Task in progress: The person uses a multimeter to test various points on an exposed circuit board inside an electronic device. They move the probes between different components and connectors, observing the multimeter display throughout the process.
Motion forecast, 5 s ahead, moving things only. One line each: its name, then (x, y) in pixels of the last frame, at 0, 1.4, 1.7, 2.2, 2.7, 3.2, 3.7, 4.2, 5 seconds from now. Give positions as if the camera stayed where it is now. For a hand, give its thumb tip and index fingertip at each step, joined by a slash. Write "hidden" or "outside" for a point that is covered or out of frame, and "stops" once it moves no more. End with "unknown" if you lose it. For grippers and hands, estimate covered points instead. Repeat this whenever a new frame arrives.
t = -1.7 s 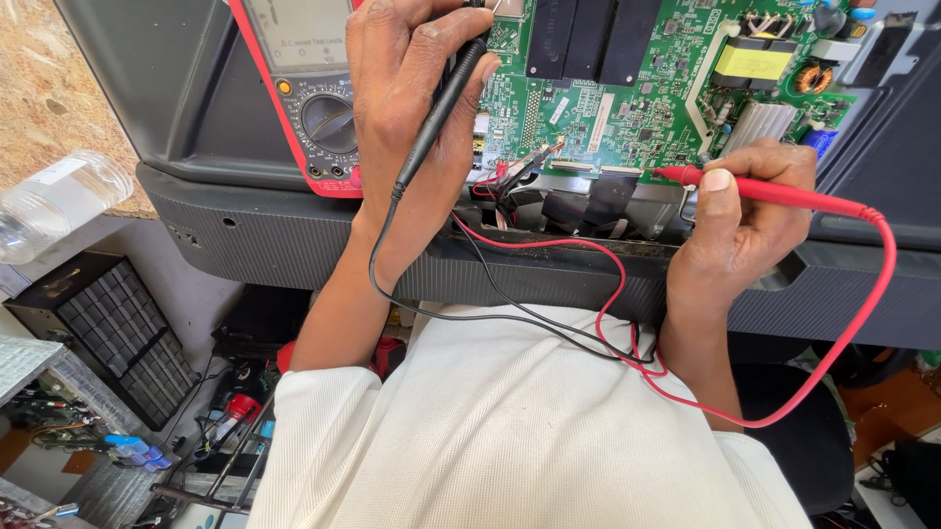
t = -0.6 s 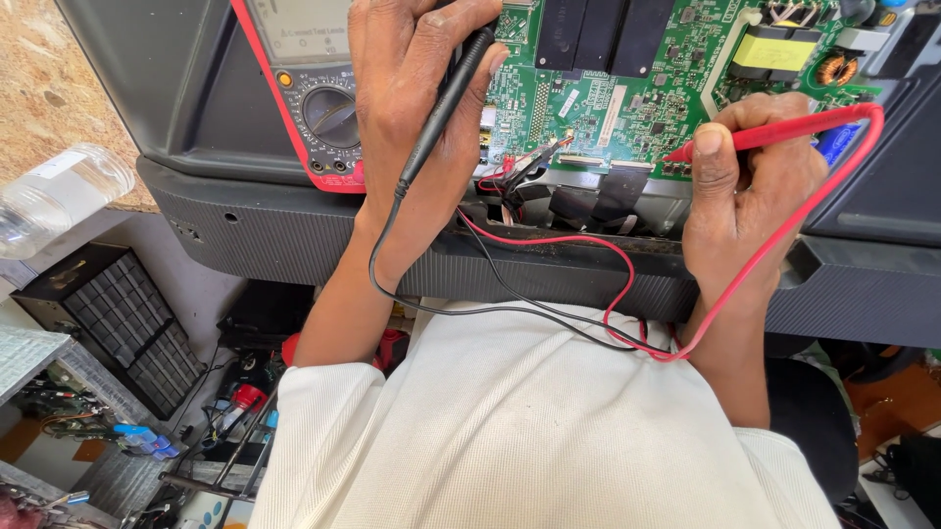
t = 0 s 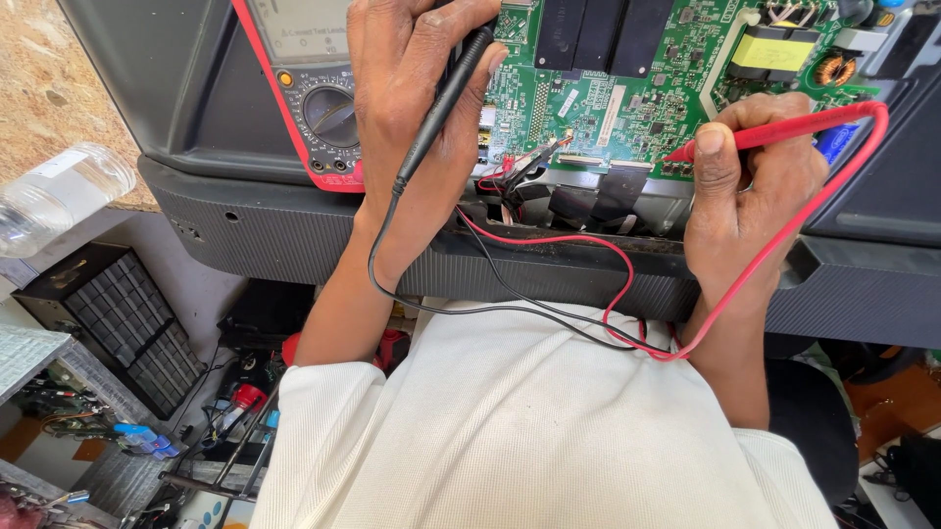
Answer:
red multimeter probe: (765, 134) (724, 164) (730, 159) (727, 163) (739, 152) (749, 149) (752, 151) (753, 151) (763, 150)
right hand: (716, 130)/(713, 135) (674, 156)/(674, 153) (679, 151)/(675, 153) (678, 154)/(675, 155) (689, 143)/(680, 151) (698, 139)/(686, 150) (702, 140)/(690, 151) (700, 141)/(693, 150) (712, 137)/(709, 147)

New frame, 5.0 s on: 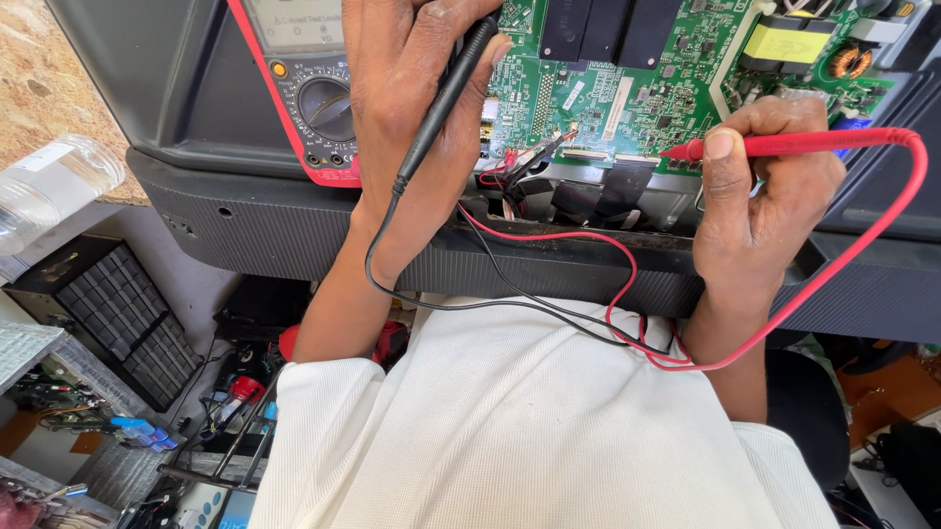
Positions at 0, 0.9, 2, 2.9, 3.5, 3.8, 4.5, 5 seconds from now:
right hand: (727, 130)/(722, 141) (728, 131)/(721, 140) (733, 129)/(726, 141) (742, 125)/(732, 141) (749, 124)/(738, 142) (745, 125)/(735, 143) (738, 126)/(730, 142) (733, 126)/(724, 144)

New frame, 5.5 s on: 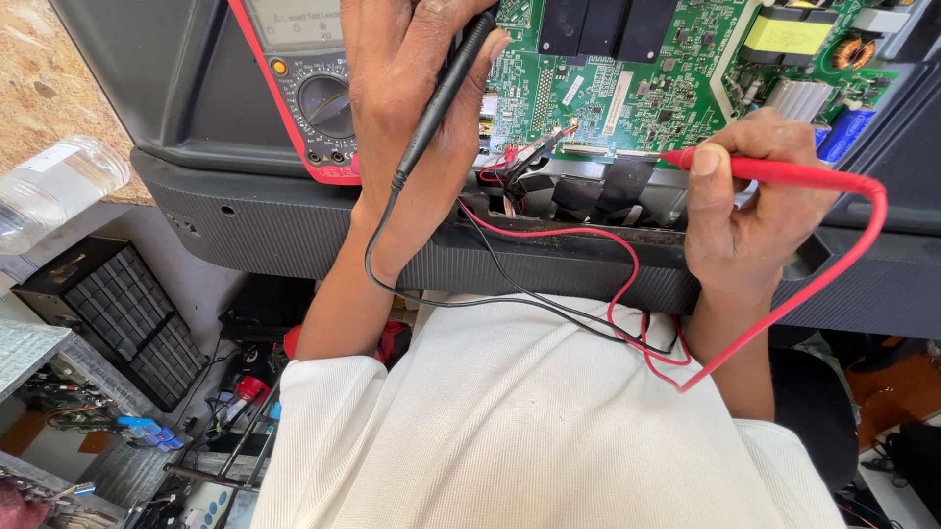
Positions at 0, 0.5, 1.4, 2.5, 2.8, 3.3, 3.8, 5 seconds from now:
red multimeter probe: (765, 170) (741, 177) (743, 179) (733, 184) (733, 184) (736, 181) (743, 181) (751, 181)
right hand: (713, 147)/(713, 153) (692, 153)/(693, 158) (692, 154)/(695, 158) (686, 161)/(690, 162) (685, 159)/(688, 164) (687, 158)/(690, 161) (692, 159)/(699, 159) (698, 160)/(704, 159)

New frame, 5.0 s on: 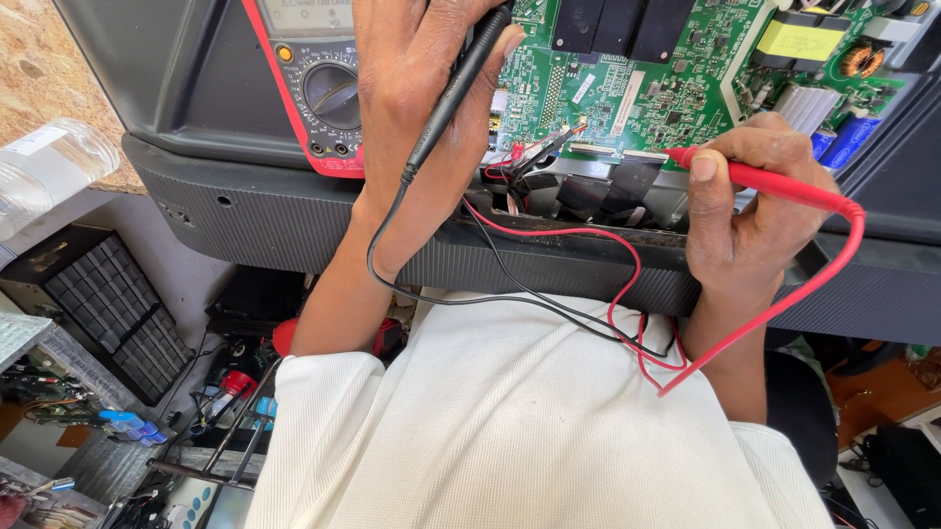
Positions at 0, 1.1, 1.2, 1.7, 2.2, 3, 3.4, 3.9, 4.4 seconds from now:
red multimeter probe: (757, 178) (786, 162) (786, 163) (749, 180) (711, 182) (707, 186) (702, 189) stops
right hand: (706, 154)/(709, 155) (742, 135)/(736, 148) (741, 136)/(735, 149) (689, 165)/(695, 155) (656, 173)/(661, 153) (657, 178)/(659, 159) (652, 177)/(654, 163) (649, 180)/(653, 164) (646, 183)/(648, 168)

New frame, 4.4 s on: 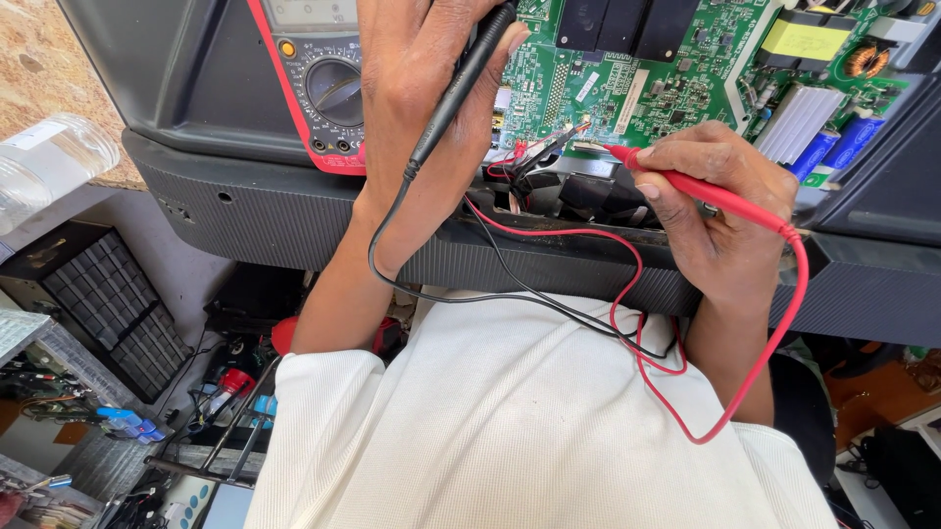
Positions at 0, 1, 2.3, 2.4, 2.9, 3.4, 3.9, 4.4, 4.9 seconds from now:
red multimeter probe: (695, 188) (691, 186) (680, 198) (679, 197) (675, 198) (745, 206) (705, 187) (680, 168) (652, 154)
black multimeter probe: (459, 84) (459, 86) (460, 87) (460, 88) (457, 91) (441, 107) (478, 163) (477, 158) (489, 153)
left hand: (507, 21)/outside (508, 30)/outside (504, 25)/(514, 6) (505, 24)/(515, 2) (504, 35)/(515, 5) (501, 70)/(502, 12) (540, 162)/(549, 130) (532, 172)/(539, 161) (531, 160)/(541, 151)
right hand: (645, 177)/(647, 162) (643, 176)/(647, 159) (638, 182)/(638, 168) (635, 183)/(637, 166) (632, 185)/(632, 169) (702, 187)/(703, 172) (662, 167)/(661, 155) (642, 148)/(633, 135) (608, 139)/(607, 129)

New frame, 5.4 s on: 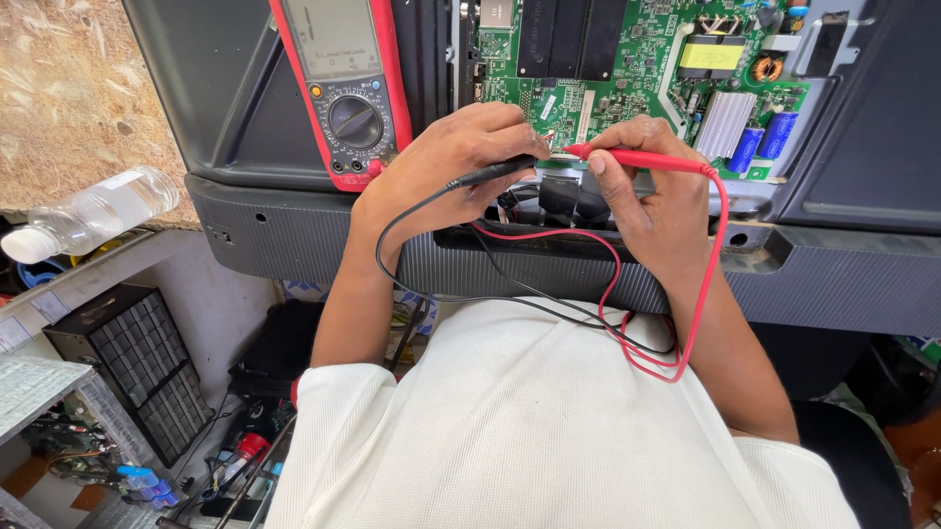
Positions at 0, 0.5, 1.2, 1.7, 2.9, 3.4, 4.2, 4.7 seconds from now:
black multimeter probe: (497, 170) (498, 168) (493, 168) (502, 181) (529, 239) stops
left hand: (534, 173)/(539, 166) (534, 172)/(539, 166) (533, 170)/(540, 160) (542, 166)/(547, 154) (555, 205)/(560, 180) stops

